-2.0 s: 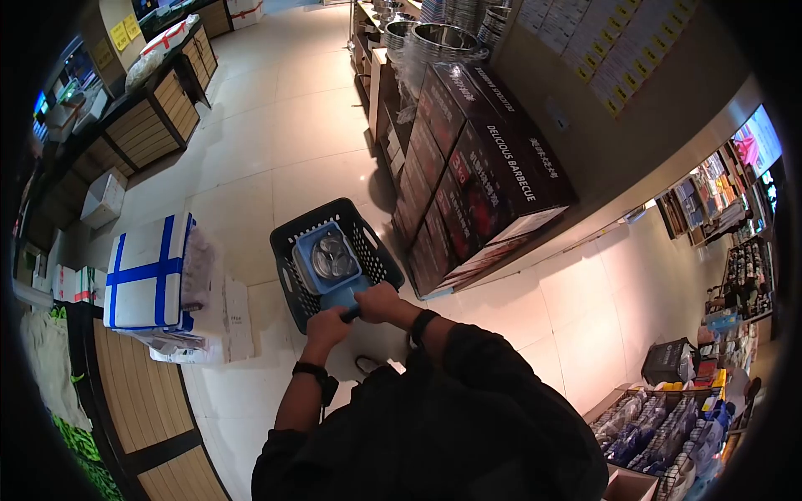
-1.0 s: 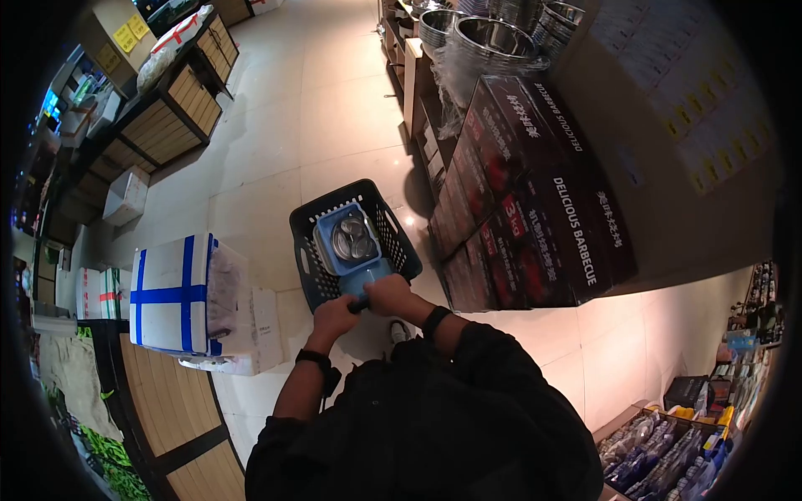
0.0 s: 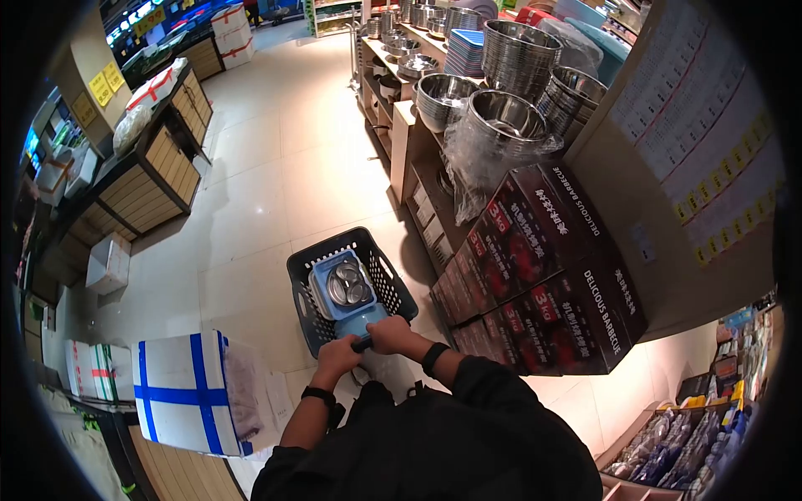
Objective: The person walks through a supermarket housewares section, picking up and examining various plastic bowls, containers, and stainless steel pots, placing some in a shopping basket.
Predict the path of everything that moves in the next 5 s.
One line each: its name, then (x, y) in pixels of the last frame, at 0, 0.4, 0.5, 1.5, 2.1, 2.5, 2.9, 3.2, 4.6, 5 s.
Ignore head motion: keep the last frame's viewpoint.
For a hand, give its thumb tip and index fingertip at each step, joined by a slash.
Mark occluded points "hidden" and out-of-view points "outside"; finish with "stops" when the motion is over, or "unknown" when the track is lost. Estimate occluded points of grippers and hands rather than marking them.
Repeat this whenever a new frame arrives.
dark plastic wheeled shopping basket: (350, 288) (340, 265) (340, 260) (338, 216) (327, 197) (321, 180) (325, 165) (329, 151) (315, 112) (315, 102)
left hand: (360, 352)/(357, 341) (348, 321)/(347, 314) (346, 315)/(345, 307) (321, 268)/(319, 260) (319, 240)/(320, 237) (325, 221)/(326, 217) (326, 205)/(327, 201) (321, 189)/(320, 186) (322, 136)/(318, 139) (322, 121)/(317, 124)
right hand: (374, 343)/(376, 334) (362, 319)/(367, 310) (361, 313)/(365, 305) (331, 263)/(335, 256) (335, 239)/(339, 232) (341, 215)/(345, 207) (339, 198)/(345, 191) (334, 177)/(338, 172) (326, 134)/(334, 132) (328, 124)/(333, 118)

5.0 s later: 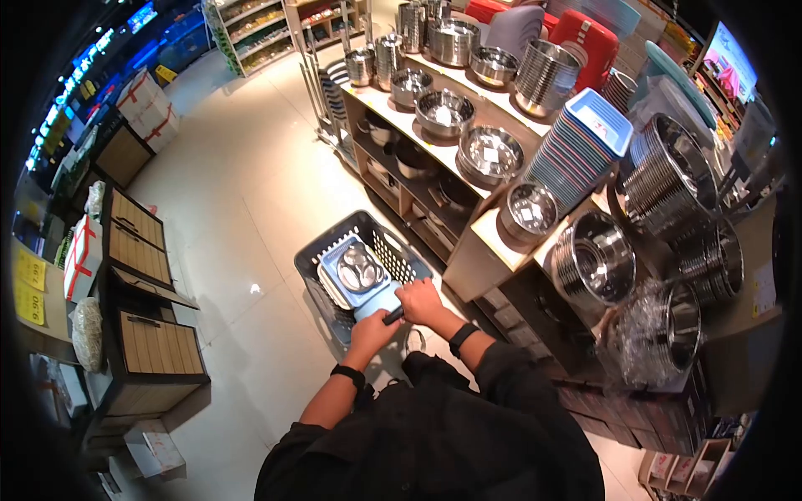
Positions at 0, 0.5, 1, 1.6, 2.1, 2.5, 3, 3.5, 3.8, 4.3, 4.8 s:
dark plastic wheeled shopping basket: (361, 272) (347, 251) (340, 250) (314, 237) (309, 224) (304, 207) (300, 180) (286, 169) (276, 164) (273, 151) (275, 151)
left hand: (401, 316)/(387, 314) (375, 299)/(363, 299) (375, 297)/(365, 297) (360, 277)/(352, 278) (343, 256)/(337, 256) (329, 243)/(323, 241) (312, 220)/(308, 218) (294, 203)/(290, 203) (290, 189)/(287, 191) (283, 169)/(279, 174) (268, 159)/(261, 163)
right hand: (400, 303)/(404, 293) (377, 287)/(378, 278) (379, 287)/(379, 277) (368, 260)/(367, 255) (351, 246)/(354, 240) (336, 233)/(340, 225) (317, 210)/(317, 202) (301, 197)/(302, 188) (299, 181)/(299, 175) (308, 183)/(313, 160) (353, 284)/(373, 280)

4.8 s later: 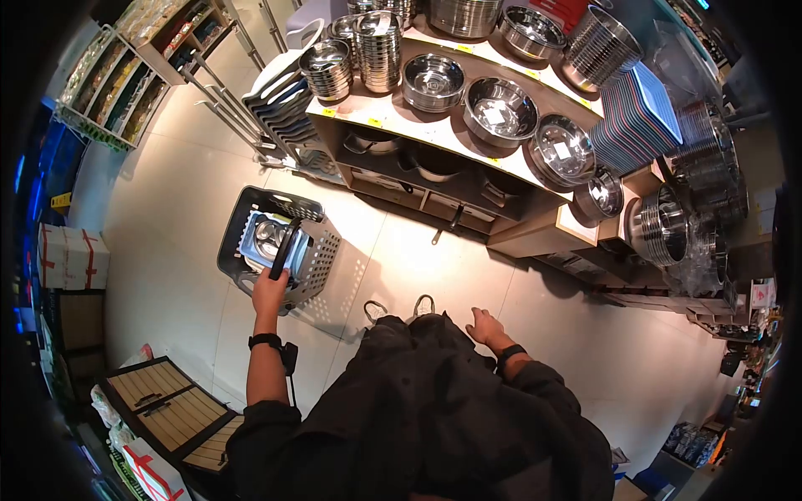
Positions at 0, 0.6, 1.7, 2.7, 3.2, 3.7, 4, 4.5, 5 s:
left hand: (286, 269)/(278, 276) (285, 271)/(270, 263) (378, 257)/(372, 256) (391, 155)/(399, 154) (323, 145)/(337, 147) (340, 135)/(348, 131) (366, 171)/(370, 167) (391, 235)/(390, 227) (386, 235)/(382, 228)
right hand: (467, 330)/(475, 311) (451, 319)/(460, 317) (434, 256)/(441, 260) (467, 163)/(470, 158) (401, 183)/(400, 179) (386, 166)/(382, 160) (501, 200)/(513, 196) (506, 194)/(510, 191) (443, 218)/(453, 210)

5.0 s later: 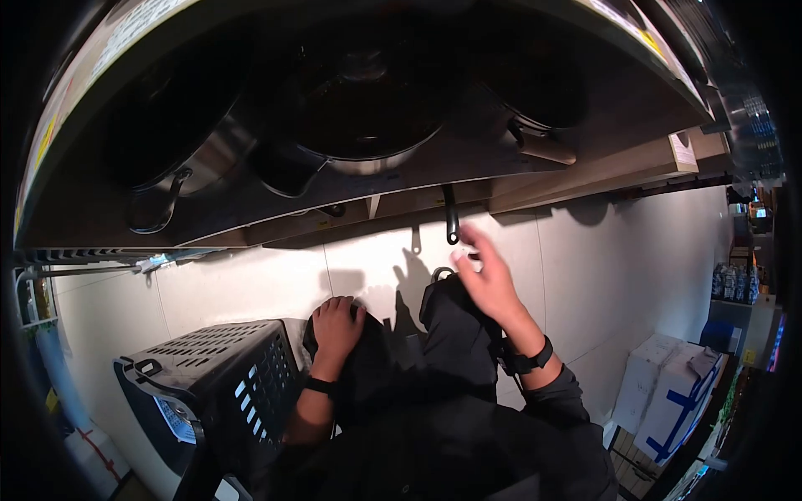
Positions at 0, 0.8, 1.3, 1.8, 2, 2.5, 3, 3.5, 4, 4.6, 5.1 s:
dark plastic wheeled shopping basket: (211, 398) (211, 398) (211, 398) (211, 398) (211, 398) (211, 398) (222, 421) (236, 428) (239, 427) (228, 420) (185, 412)
left hand: (362, 309)/(350, 300) (381, 436)/(363, 415) (348, 470)/(330, 440) (393, 486)/(385, 477) (404, 499)/(400, 492) (401, 492)/(402, 486) outside outside outside outside outside
right hand: (458, 256)/(465, 225) (462, 369)/(464, 354) (533, 431)/(533, 419) (575, 384)/(567, 382) (545, 384)/(545, 382) (558, 382)/(555, 383) (523, 400)/(526, 398) outside (323, 496)/(307, 487) (290, 496)/(279, 487) (213, 484)/(205, 474)

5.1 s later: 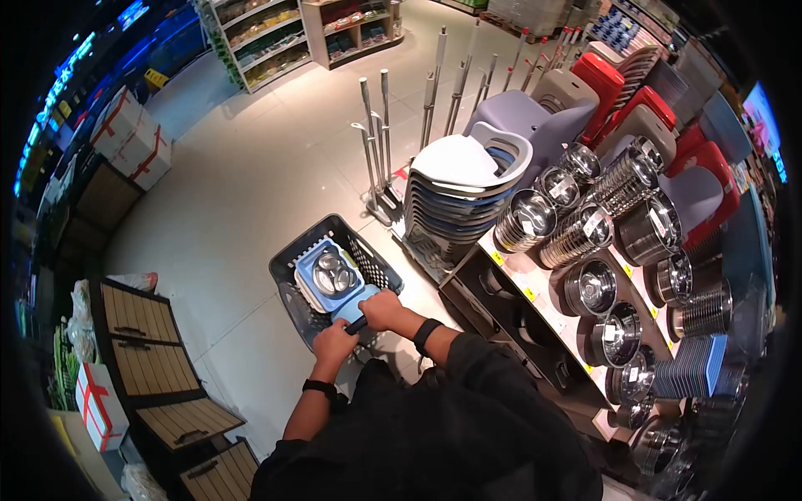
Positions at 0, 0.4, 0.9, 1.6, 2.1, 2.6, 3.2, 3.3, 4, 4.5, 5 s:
dark plastic wheeled shopping basket: (336, 278) (322, 261) (311, 248) (308, 235) (311, 221) (298, 200) (298, 175) (298, 169) (302, 147) (306, 135) (308, 131)
left hand: (355, 338)/(347, 329) (336, 312)/(328, 302) (319, 290)/(315, 283) (308, 287)/(297, 263) (308, 269)/(302, 258) (283, 231)/(283, 225) (271, 194)/(273, 186) (267, 189)/(270, 182) (260, 161)/(265, 156) (278, 137)/(286, 129) (358, 160)/(365, 158)
right hand: (371, 320)/(371, 313) (353, 300)/(353, 292) (339, 281)/(340, 273) (323, 278)/(316, 265) (320, 262)/(322, 256) (298, 228)/(302, 224) (285, 198)/(288, 190) (281, 190)/(285, 184) (269, 159)/(276, 151) (367, 182)/(388, 182) (494, 192)/(521, 205)

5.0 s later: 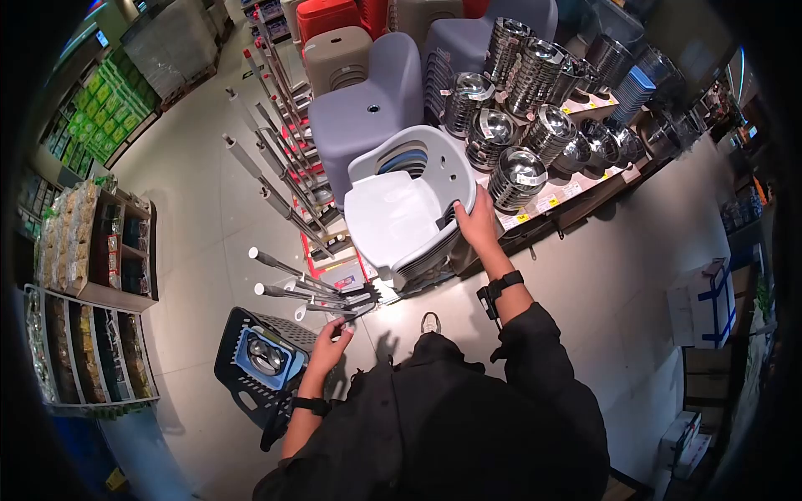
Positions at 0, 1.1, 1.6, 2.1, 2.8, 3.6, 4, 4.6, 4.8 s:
left hand: (350, 332)/(341, 320) (366, 257)/(357, 262) (371, 261)/(358, 261) (346, 227)/(331, 234) (325, 165)/(311, 174) (343, 192)/(327, 194) (361, 259)/(352, 259) (356, 259)/(349, 256) (350, 267)/(353, 274)
right hand: (458, 204)/(481, 183) (461, 209)/(470, 201) (468, 207)/(476, 198) (427, 156)/(446, 127) (403, 90)/(428, 83) (400, 94)/(429, 79) (420, 147)/(427, 149) (416, 150)/(421, 145) (413, 176)/(415, 162)

